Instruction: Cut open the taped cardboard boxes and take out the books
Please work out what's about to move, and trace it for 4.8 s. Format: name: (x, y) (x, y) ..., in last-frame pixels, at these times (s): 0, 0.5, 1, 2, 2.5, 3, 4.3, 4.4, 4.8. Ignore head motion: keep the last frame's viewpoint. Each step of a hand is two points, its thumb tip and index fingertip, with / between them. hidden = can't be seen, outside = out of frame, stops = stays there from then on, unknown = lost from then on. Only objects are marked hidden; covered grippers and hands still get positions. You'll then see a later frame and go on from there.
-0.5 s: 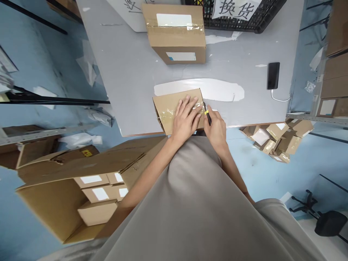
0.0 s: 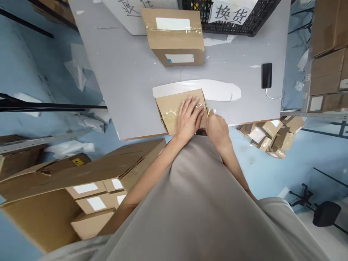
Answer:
small taped cardboard box: (181, 112) (184, 113) (184, 112) (187, 109) (183, 109) (185, 106) (182, 110) stops
yellow and black utility knife: (210, 114) (223, 122) (232, 105) (225, 113) stops
left hand: (202, 113)/(205, 106) (200, 116)/(202, 106) (172, 111)/(154, 99) unknown
right hand: (210, 119)/(209, 114) (221, 120)/(223, 113) (231, 110)/(235, 104) (212, 106)/(212, 105) (209, 98)/(211, 92) (191, 85)/(201, 73) (220, 111)/(226, 100) (219, 111)/(223, 100) (204, 119)/(204, 115)

